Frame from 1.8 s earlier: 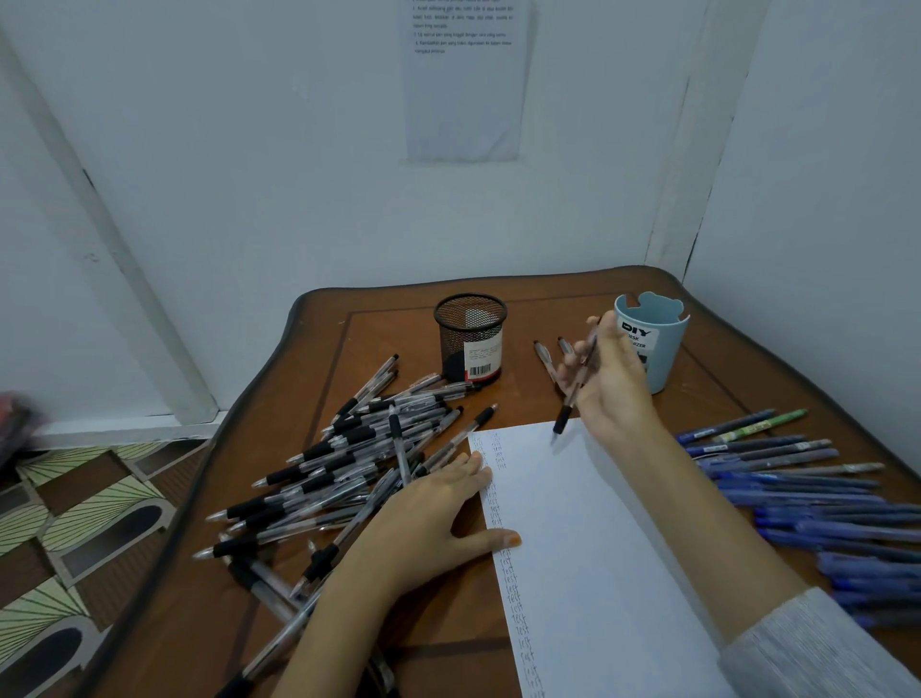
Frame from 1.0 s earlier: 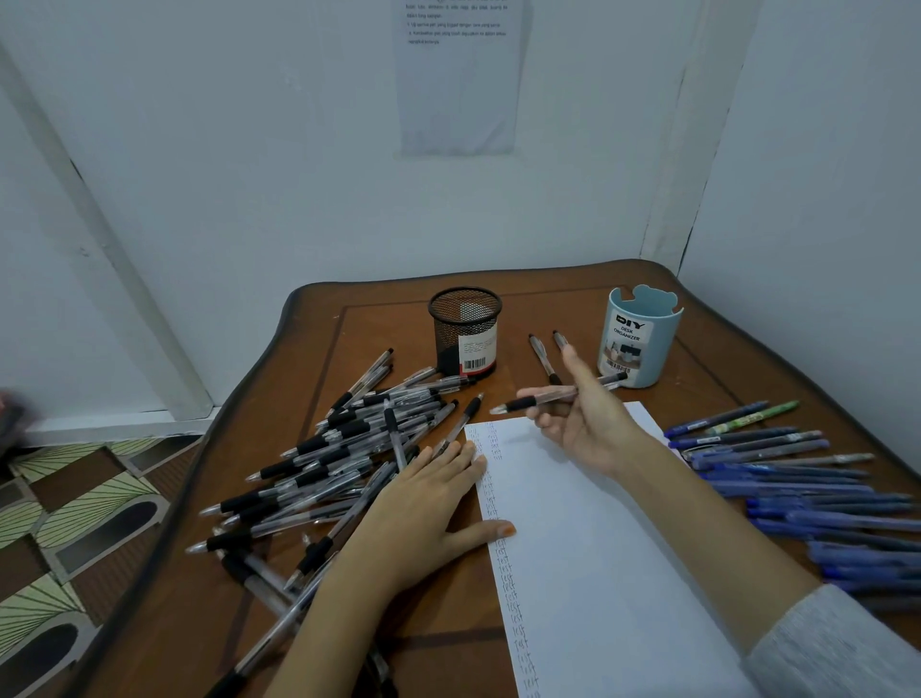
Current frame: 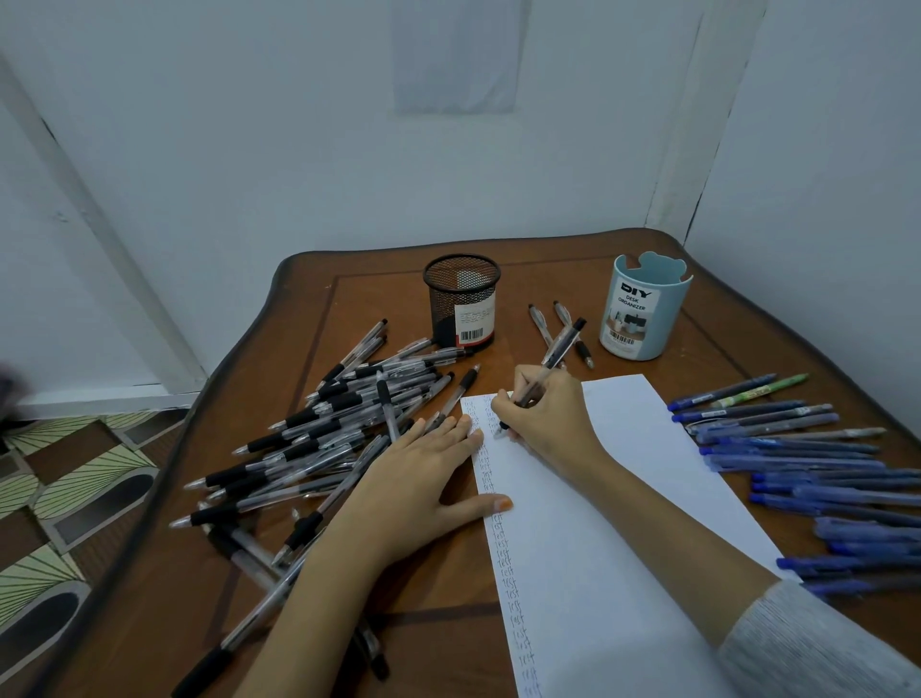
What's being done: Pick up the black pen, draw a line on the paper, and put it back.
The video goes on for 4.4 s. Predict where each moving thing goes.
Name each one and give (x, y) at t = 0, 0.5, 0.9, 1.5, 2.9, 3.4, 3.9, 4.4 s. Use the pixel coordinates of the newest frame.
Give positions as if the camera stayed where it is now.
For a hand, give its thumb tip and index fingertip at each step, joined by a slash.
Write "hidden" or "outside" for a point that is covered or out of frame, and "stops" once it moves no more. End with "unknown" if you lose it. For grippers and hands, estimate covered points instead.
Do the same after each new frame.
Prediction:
clear pen with black grip: (545, 373) (545, 391) (544, 401) (548, 378) (543, 380) (545, 380) (548, 378) (560, 372)
right hand: (497, 390)/(514, 407) (509, 355)/(512, 352) (510, 364)/(519, 330) (525, 336)/(520, 398) (501, 387)/(510, 407) (502, 388)/(512, 408) (507, 385)/(517, 406) (512, 376)/(524, 399)

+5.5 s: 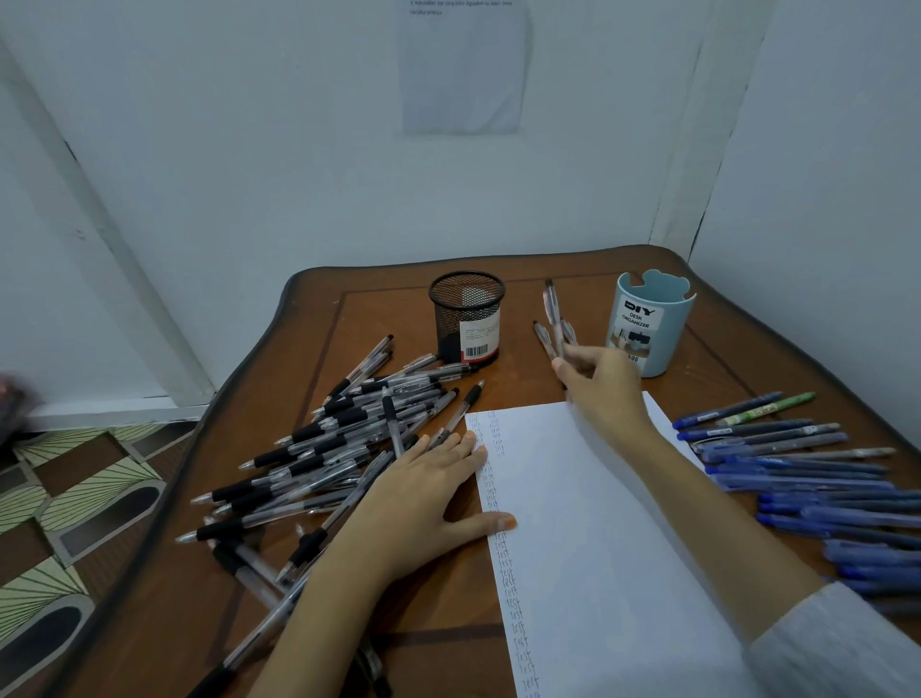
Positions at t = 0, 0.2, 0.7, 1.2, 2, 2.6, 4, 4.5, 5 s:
clear pen with black grip: (453, 420) (453, 420) (453, 420) (456, 422) (525, 377) (547, 393) (553, 404) stops
right hand: (559, 356)/(554, 348) (564, 351)/(576, 339) (522, 351)/(513, 341) (488, 389)/(474, 390) (508, 356)/(526, 301) (519, 370)/(546, 320) (510, 409)/(522, 430) stops

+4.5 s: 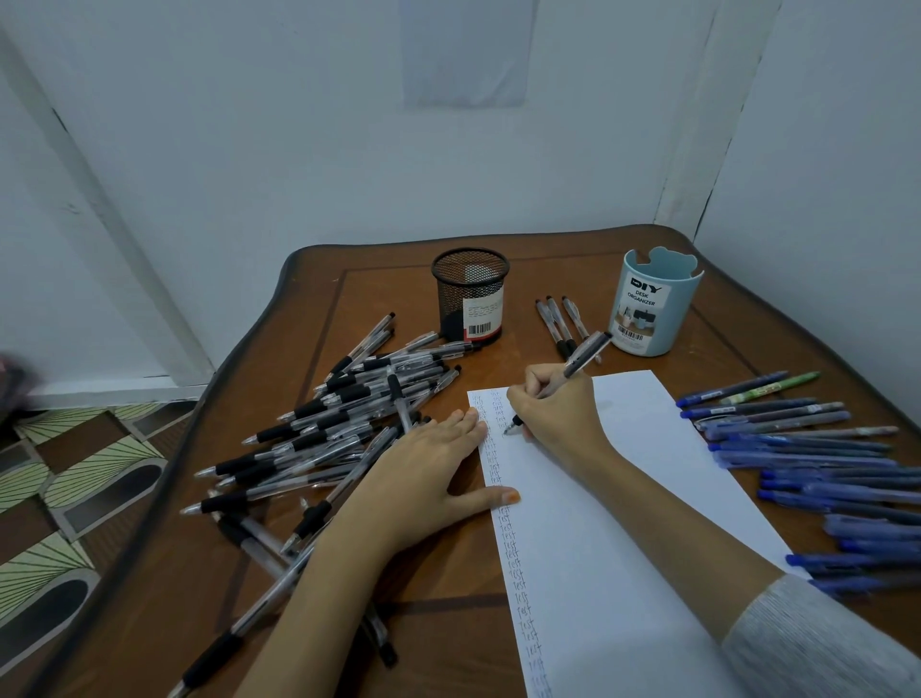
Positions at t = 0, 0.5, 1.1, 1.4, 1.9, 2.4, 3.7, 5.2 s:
clear pen with black grip: (558, 381) (561, 381) (559, 381) (578, 372) (547, 379) (560, 316) (569, 328) (569, 328)
clear pen with black grip: (420, 351) (420, 351) (420, 351) (420, 351) (420, 351) (420, 351) (425, 350) (596, 383)
right hand: (514, 388)/(526, 407) (516, 386)/(526, 405) (517, 383)/(526, 403) (524, 363)/(531, 388) (535, 343)/(512, 366) (566, 332)/(562, 328) (463, 353)/(453, 329) (571, 324)/(533, 322)

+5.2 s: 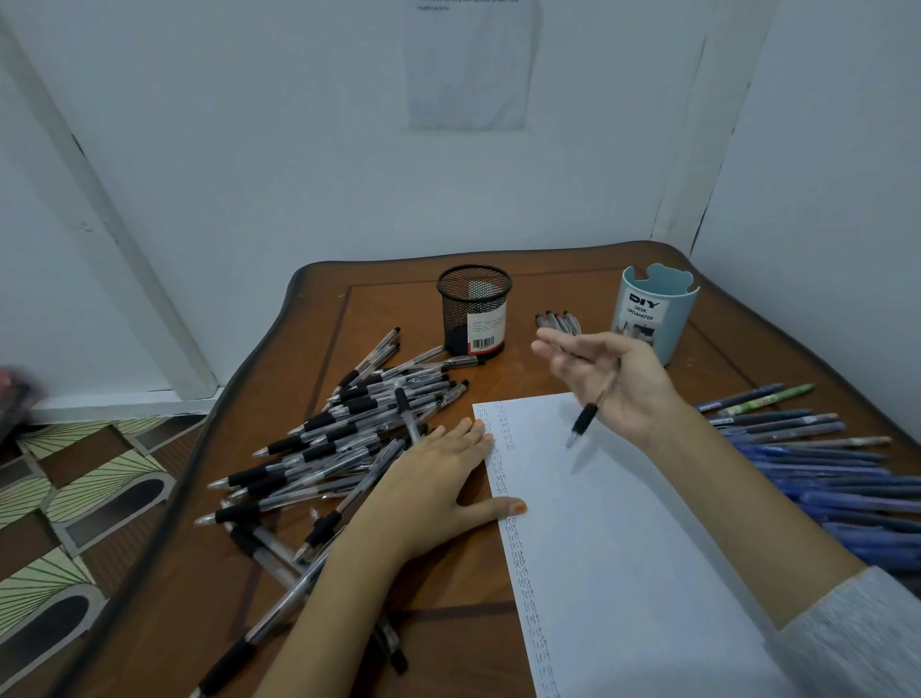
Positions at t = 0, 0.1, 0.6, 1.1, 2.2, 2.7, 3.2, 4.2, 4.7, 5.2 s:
clear pen with black grip: (599, 396) (581, 361) (578, 391) (565, 391) (568, 394) (563, 396) (574, 383) (547, 405) (554, 328) (548, 337)
right hand: (573, 338)/(537, 336) (580, 341)/(521, 367) (514, 373)/(521, 406) (506, 389)/(533, 418) (524, 405)/(533, 424) (525, 408)/(537, 424) (537, 366)/(535, 396) (533, 371)/(527, 375) (552, 348)/(556, 341) (517, 350)/(517, 338)

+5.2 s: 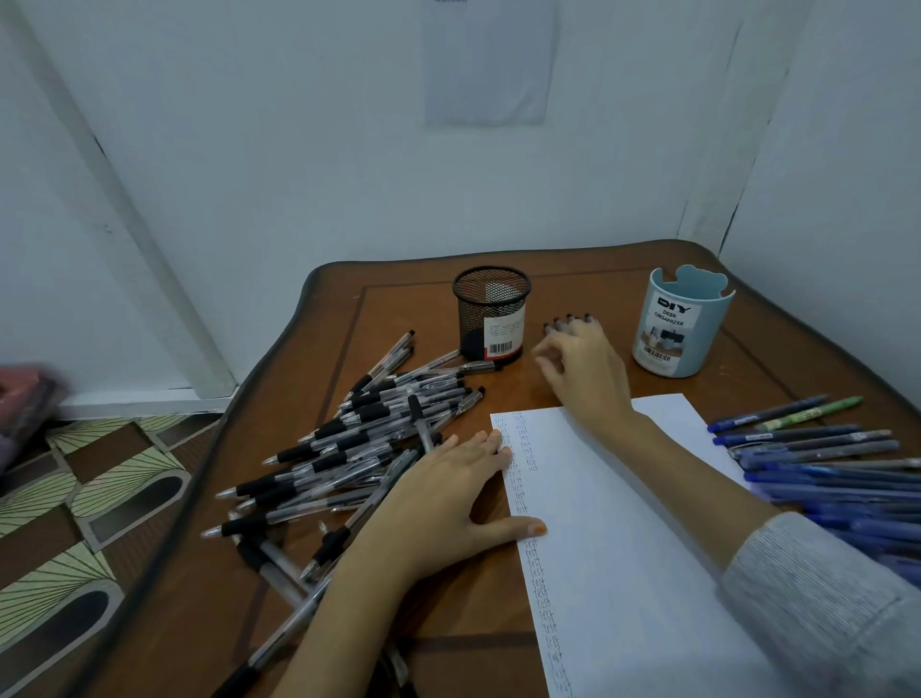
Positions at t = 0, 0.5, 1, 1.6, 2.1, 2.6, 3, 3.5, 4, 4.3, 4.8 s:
clear pen with black grip: (443, 374) (438, 377) (507, 351) (604, 390) (600, 391) (602, 399) (596, 393) (586, 402) stops
right hand: (536, 356)/(536, 342) (485, 363)/(479, 350) (536, 327)/(534, 325) (608, 307)/(581, 310) (608, 297)/(535, 326) (573, 324)/(526, 332) (549, 369)/(533, 397) (519, 404)/(550, 431) (532, 425)/(548, 440) stops

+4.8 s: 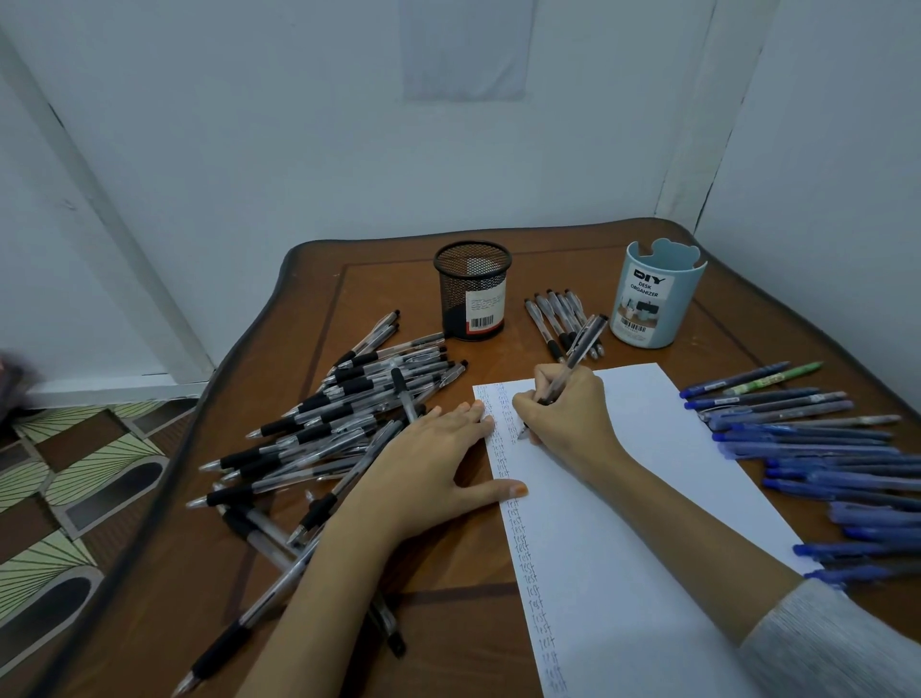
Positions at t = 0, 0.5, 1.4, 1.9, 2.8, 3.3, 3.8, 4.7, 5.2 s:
clear pen with black grip: (566, 373) (566, 372) (555, 374) (554, 331) (540, 327) stops
clear pen with black grip: (430, 390) (430, 390) (430, 390) (430, 390) (430, 390) (469, 365) (604, 351) (582, 365) (594, 378)
left hand: (526, 486)/(505, 408) (527, 487)/(506, 409) (527, 485)/(506, 408) (526, 486)/(505, 406) (527, 483)/(506, 403) (524, 484)/(506, 404) (525, 484)/(506, 404) (536, 491)/(509, 402) (541, 499)/(513, 411)
right hand: (520, 394)/(534, 407) (521, 395)/(537, 408) (522, 362)/(525, 334) (546, 348)/(544, 326) (465, 362)/(454, 340) (516, 331)/(511, 329) (611, 282)/(599, 283) (534, 343)/(538, 377) (518, 375)/(542, 405)

